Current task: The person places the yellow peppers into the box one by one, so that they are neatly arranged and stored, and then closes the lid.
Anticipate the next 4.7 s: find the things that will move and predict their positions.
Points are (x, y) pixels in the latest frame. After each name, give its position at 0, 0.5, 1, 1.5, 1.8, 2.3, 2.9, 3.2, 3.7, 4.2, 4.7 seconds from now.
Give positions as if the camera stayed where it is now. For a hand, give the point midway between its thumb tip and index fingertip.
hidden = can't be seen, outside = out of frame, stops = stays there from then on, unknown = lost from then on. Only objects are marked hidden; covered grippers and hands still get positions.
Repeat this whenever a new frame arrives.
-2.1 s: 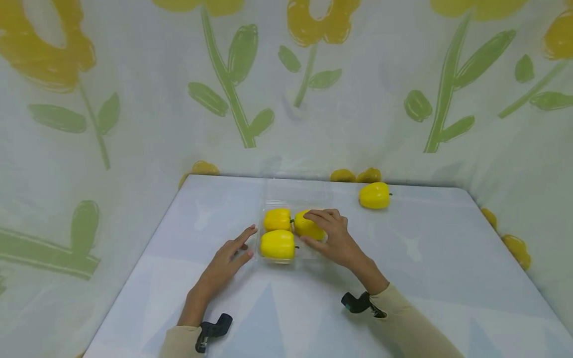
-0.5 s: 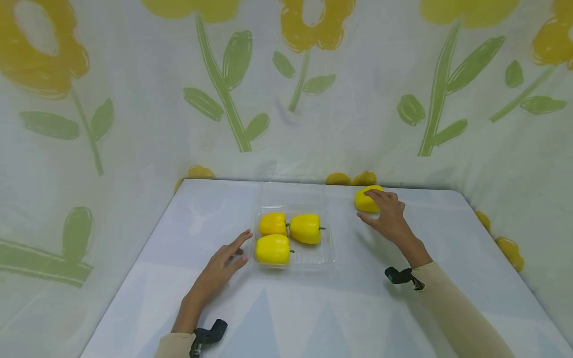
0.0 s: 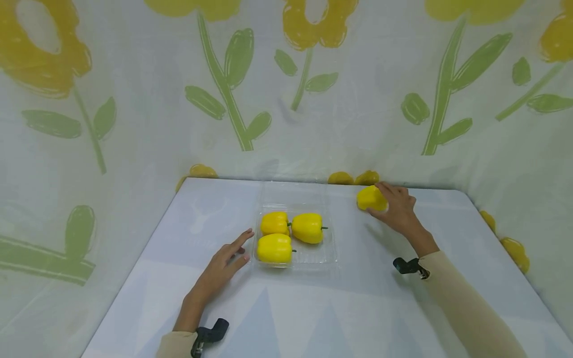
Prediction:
yellow bell pepper: (372, 199) (372, 199) (371, 198) (372, 201) (374, 202) (375, 207) (366, 213) (361, 218) (348, 223) (334, 231) (321, 239)
right hand: (371, 197) (374, 197) (375, 196) (377, 198) (379, 200) (380, 205) (371, 213) (366, 218) (353, 224) (337, 233) (324, 240)

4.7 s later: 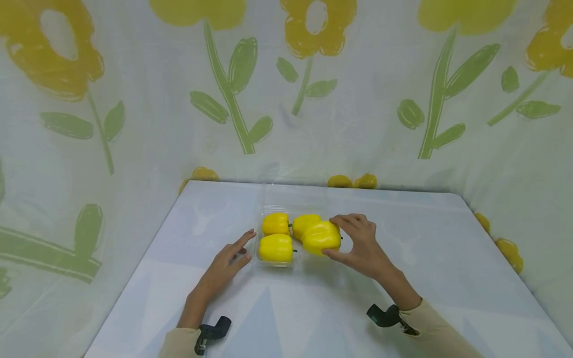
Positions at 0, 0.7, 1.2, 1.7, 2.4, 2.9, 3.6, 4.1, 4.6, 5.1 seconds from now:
yellow bell pepper: (321, 238) (316, 244) (316, 244) (314, 246) stops
right hand: (325, 239) (319, 245) (318, 245) (319, 245) (314, 248) (314, 248) (334, 220) (338, 215) (333, 209) (331, 204)

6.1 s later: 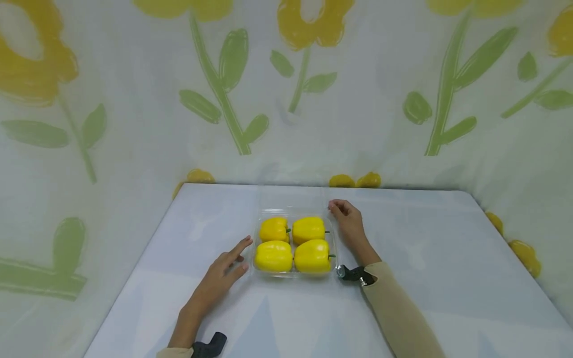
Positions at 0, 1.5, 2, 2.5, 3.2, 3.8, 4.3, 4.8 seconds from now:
right hand: (330, 203) (332, 208) (332, 209) (332, 211) (333, 214) stops

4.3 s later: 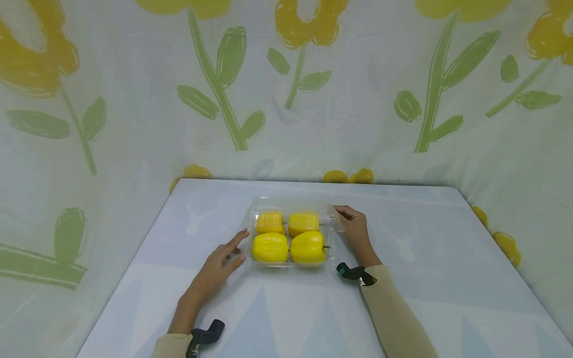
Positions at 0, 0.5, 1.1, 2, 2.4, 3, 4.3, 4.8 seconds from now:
right hand: (330, 210) (330, 211) (330, 212) (330, 213) (330, 215) (334, 226) (333, 263) (332, 264)

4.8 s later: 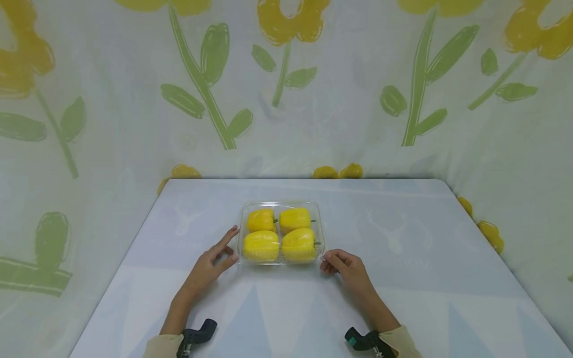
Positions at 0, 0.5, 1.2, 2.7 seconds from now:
right hand: (322, 259) (322, 262) (322, 261) (324, 247)

